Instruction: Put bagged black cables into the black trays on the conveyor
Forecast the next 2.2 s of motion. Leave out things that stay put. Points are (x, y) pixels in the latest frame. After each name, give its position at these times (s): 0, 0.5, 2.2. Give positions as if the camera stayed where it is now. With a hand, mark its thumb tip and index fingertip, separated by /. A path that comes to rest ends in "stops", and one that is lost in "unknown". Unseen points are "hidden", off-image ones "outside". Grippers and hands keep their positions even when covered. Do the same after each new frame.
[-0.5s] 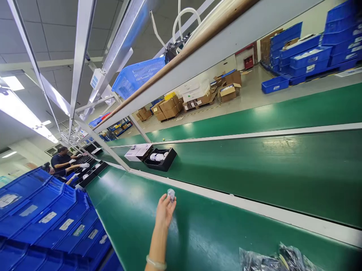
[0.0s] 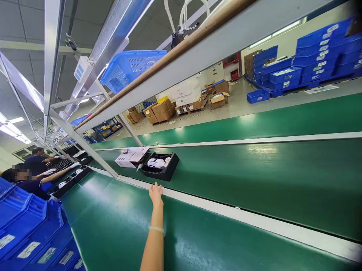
bagged black cable: hidden (215, 177) (198, 173)
small bagged part: (139, 167) (139, 167) (161, 176)
left hand: (155, 182)/(154, 183) (155, 193)/(154, 192) (158, 191)/(159, 191)

